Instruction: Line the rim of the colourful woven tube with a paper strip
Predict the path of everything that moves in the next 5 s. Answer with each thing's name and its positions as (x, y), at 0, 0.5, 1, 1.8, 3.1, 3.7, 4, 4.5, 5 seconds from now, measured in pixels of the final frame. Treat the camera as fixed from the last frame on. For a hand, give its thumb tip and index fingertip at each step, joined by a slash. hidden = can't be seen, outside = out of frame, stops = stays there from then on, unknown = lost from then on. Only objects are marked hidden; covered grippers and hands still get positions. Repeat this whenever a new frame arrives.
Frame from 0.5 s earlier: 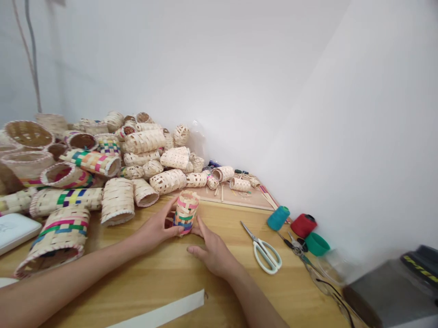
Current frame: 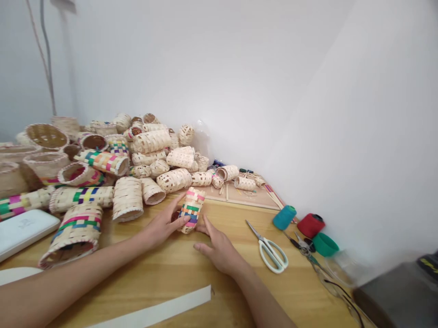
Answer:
small colourful woven tube: (192, 210) (194, 211) (202, 214) (201, 217) (201, 217) (204, 217) (196, 224) stops
long white paper strip: (161, 311) (161, 311) (161, 311) (161, 311) (161, 311) (161, 311) (161, 311) (161, 311) (123, 323)
left hand: (190, 215)/(185, 194) (191, 220)/(187, 194) (194, 232)/(200, 202) (194, 228)/(199, 203) (197, 232)/(199, 204) (189, 216)/(193, 197) (187, 212)/(192, 200) (184, 207)/(189, 199) (201, 206)/(209, 199)
right hand: (196, 248)/(202, 213) (196, 247)/(201, 213) (200, 230)/(197, 214) (198, 231)/(195, 217) (198, 232)/(196, 218) (205, 223)/(204, 209) (210, 219)/(201, 232) (213, 268)/(210, 266) (210, 275)/(210, 286)

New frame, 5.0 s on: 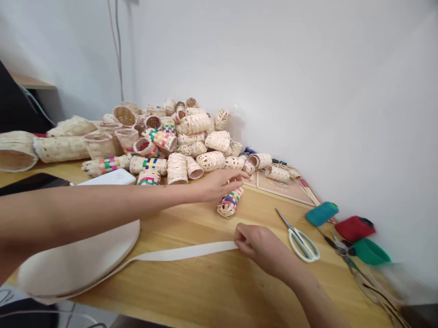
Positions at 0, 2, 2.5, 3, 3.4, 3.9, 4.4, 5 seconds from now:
larger colourful woven tube with stitched rim: (149, 179) (149, 179) (141, 184) (152, 96) (149, 103) stops
long white paper strip: (185, 251) hidden hidden hidden hidden (295, 232) (211, 228) (207, 212)
left hand: (242, 184)/(248, 179) (137, 239)/(147, 228) (140, 194)/(149, 178) (157, 105)/(147, 92) (241, 133)/(237, 116) (318, 257)/(299, 233) (233, 190)/(218, 194) (235, 177)/(224, 179)

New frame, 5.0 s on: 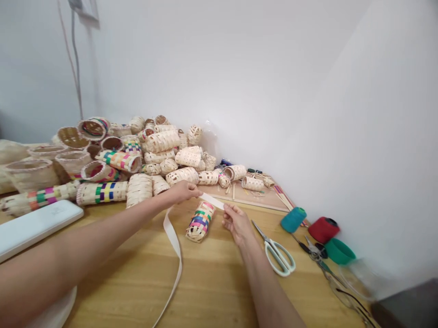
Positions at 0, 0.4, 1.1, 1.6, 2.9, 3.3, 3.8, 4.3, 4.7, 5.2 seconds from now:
small colourful woven tube: (201, 221) (201, 221) (209, 213) (209, 208) (212, 205) (212, 210) (216, 206) (227, 203) (229, 203) (219, 213)
long white paper strip: (173, 239) (173, 239) (179, 237) (183, 233) (183, 234) (183, 237) (183, 239) (183, 244) (184, 248) (177, 250)
left hand: (205, 194)/(194, 197) (204, 199)/(194, 203) (209, 190)/(205, 192) (206, 188)/(203, 190) (203, 192)/(198, 194) (206, 193)/(200, 197) (209, 193)/(204, 198) (214, 196)/(209, 201) (212, 193)/(207, 201) (212, 192)/(206, 201)
right hand: (222, 204)/(225, 207) (214, 211)/(215, 206) (226, 199)/(224, 198) (228, 200)/(231, 190) (229, 200)/(235, 196) (229, 200)/(234, 201) (227, 201)/(227, 195) (219, 205)/(235, 192) (219, 204)/(238, 190) (222, 208)/(225, 195)

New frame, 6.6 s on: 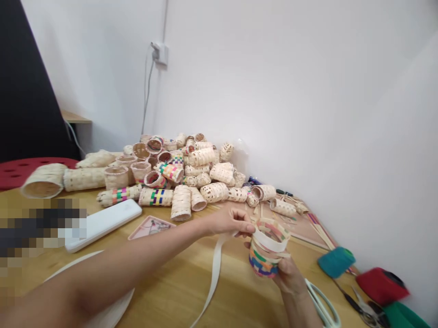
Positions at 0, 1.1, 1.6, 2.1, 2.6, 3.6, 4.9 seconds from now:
small colourful woven tube: (268, 250) (234, 238) (229, 235) (225, 237) (227, 240) stops
long white paper strip: (216, 264) (213, 275) (210, 270) (208, 268) (208, 277) (208, 275) (209, 272)
left hand: (260, 231)/(248, 235) (233, 233)/(231, 221) (227, 232)/(226, 221) (224, 234)/(224, 224) (223, 234)/(230, 223) (223, 234)/(227, 223) (223, 232)/(228, 220)
right hand: (280, 259)/(257, 230) (243, 240)/(241, 222) (232, 237)/(240, 213) (227, 236)/(238, 214) (223, 239)/(238, 215) (224, 239)/(236, 216) (223, 240)/(241, 218)

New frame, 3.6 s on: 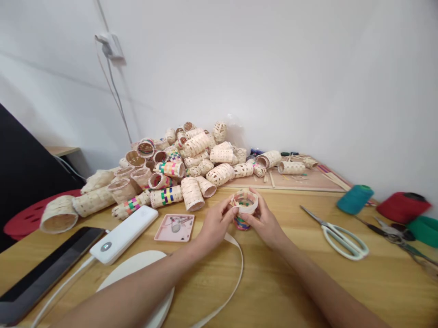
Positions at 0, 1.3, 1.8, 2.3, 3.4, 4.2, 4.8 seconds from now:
small colourful woven tube: (244, 211) (247, 210) (248, 209) (249, 212) (251, 217) (250, 212) (277, 203)
left hand: (240, 208)/(241, 198) (239, 206)/(241, 194) (236, 203)/(239, 204) (239, 204)/(238, 212) (239, 207)/(236, 211) (234, 204)/(234, 211) (234, 203)/(229, 209)
right hand: (242, 212)/(248, 188) (242, 213)/(254, 189) (244, 212)/(252, 192) (250, 216)/(251, 193) (257, 221)/(250, 194) (250, 219)/(253, 186) (283, 190)/(286, 180)

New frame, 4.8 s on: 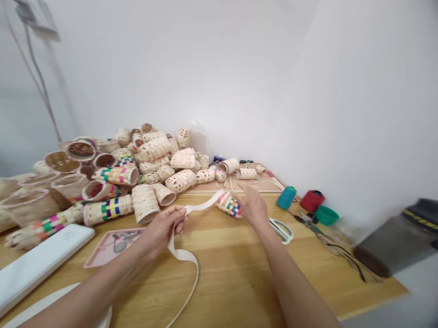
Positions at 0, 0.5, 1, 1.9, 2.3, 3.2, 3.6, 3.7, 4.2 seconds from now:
white-handled scissors: (281, 231) (270, 227) (231, 257) (223, 255) (223, 255) (223, 258) (219, 256) (243, 248) (274, 216)
left hand: (189, 209)/(185, 216) (191, 210)/(188, 216) (193, 208)/(187, 219) (196, 212)/(194, 218) (200, 218)/(197, 225) (204, 231)/(197, 240) (206, 240)/(199, 248) (207, 243)/(200, 249) (190, 207)/(190, 215)
right hand: (236, 193)/(239, 184) (276, 229)/(272, 222) (230, 272)/(220, 245) (222, 268)/(213, 245) (221, 263)/(213, 243) (220, 260)/(219, 260) (218, 263)/(215, 257) (245, 245)/(236, 232) (271, 216)/(267, 212)

